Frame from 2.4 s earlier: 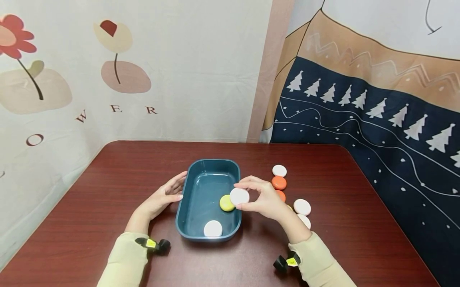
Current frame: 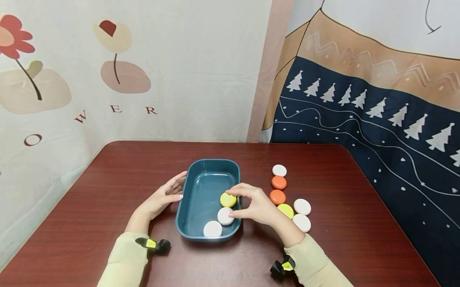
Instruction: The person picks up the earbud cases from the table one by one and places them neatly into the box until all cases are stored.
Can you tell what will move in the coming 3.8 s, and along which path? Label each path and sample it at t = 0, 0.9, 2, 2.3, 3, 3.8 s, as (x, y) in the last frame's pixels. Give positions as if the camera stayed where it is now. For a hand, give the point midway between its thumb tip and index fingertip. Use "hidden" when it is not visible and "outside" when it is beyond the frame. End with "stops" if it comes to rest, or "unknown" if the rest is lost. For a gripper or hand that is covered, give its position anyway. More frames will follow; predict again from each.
right hand: (221, 205) (235, 191) (257, 176) (262, 175) (269, 175) (272, 179)

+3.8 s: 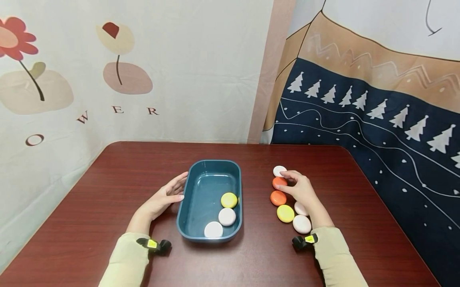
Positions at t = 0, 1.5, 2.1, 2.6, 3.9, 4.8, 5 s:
orange round earbud case: (280, 183) (280, 184) (280, 183) (279, 181) (267, 177) (252, 180) (248, 183)
right hand: (273, 180) (274, 183) (273, 182) (273, 180) (261, 176) (245, 180) (241, 183)

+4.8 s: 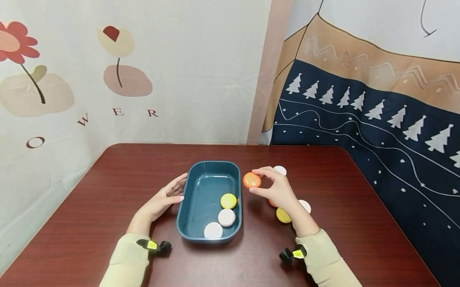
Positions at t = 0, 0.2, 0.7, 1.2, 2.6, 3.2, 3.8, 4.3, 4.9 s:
orange round earbud case: (252, 181) (247, 183) (236, 191) (227, 198) (213, 206) (203, 206) stops
right hand: (245, 181) (240, 184) (228, 193) (219, 200) (205, 206) (207, 205) (210, 201) (218, 195) (228, 185)

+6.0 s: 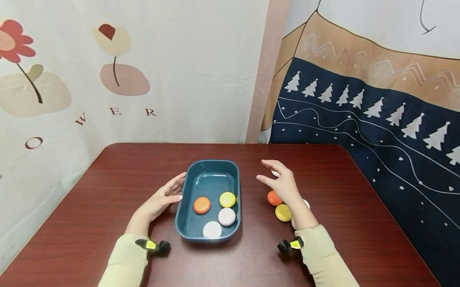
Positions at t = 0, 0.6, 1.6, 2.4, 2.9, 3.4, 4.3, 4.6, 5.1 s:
right hand: (253, 169) (262, 167) (271, 165) (271, 168) (270, 169) (270, 171) stops

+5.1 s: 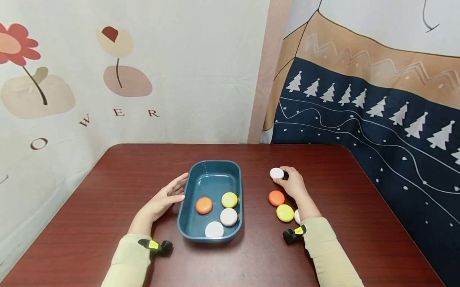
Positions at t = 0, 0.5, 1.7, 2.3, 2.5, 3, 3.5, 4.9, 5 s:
white round earbud case: (277, 173) (278, 171) (271, 162) (258, 163) (253, 165) (241, 172) (235, 177) (212, 178) (212, 178)
right hand: (272, 173) (273, 172) (265, 162) (252, 163) (247, 165) (235, 172) (229, 177) stops

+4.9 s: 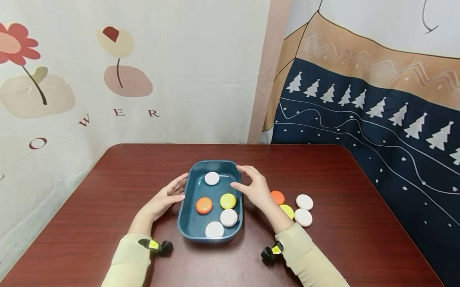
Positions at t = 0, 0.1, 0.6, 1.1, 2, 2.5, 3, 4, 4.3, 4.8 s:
right hand: (227, 175) (228, 175) (235, 174) (246, 177) (278, 180) (292, 184) (295, 189) (297, 200) stops

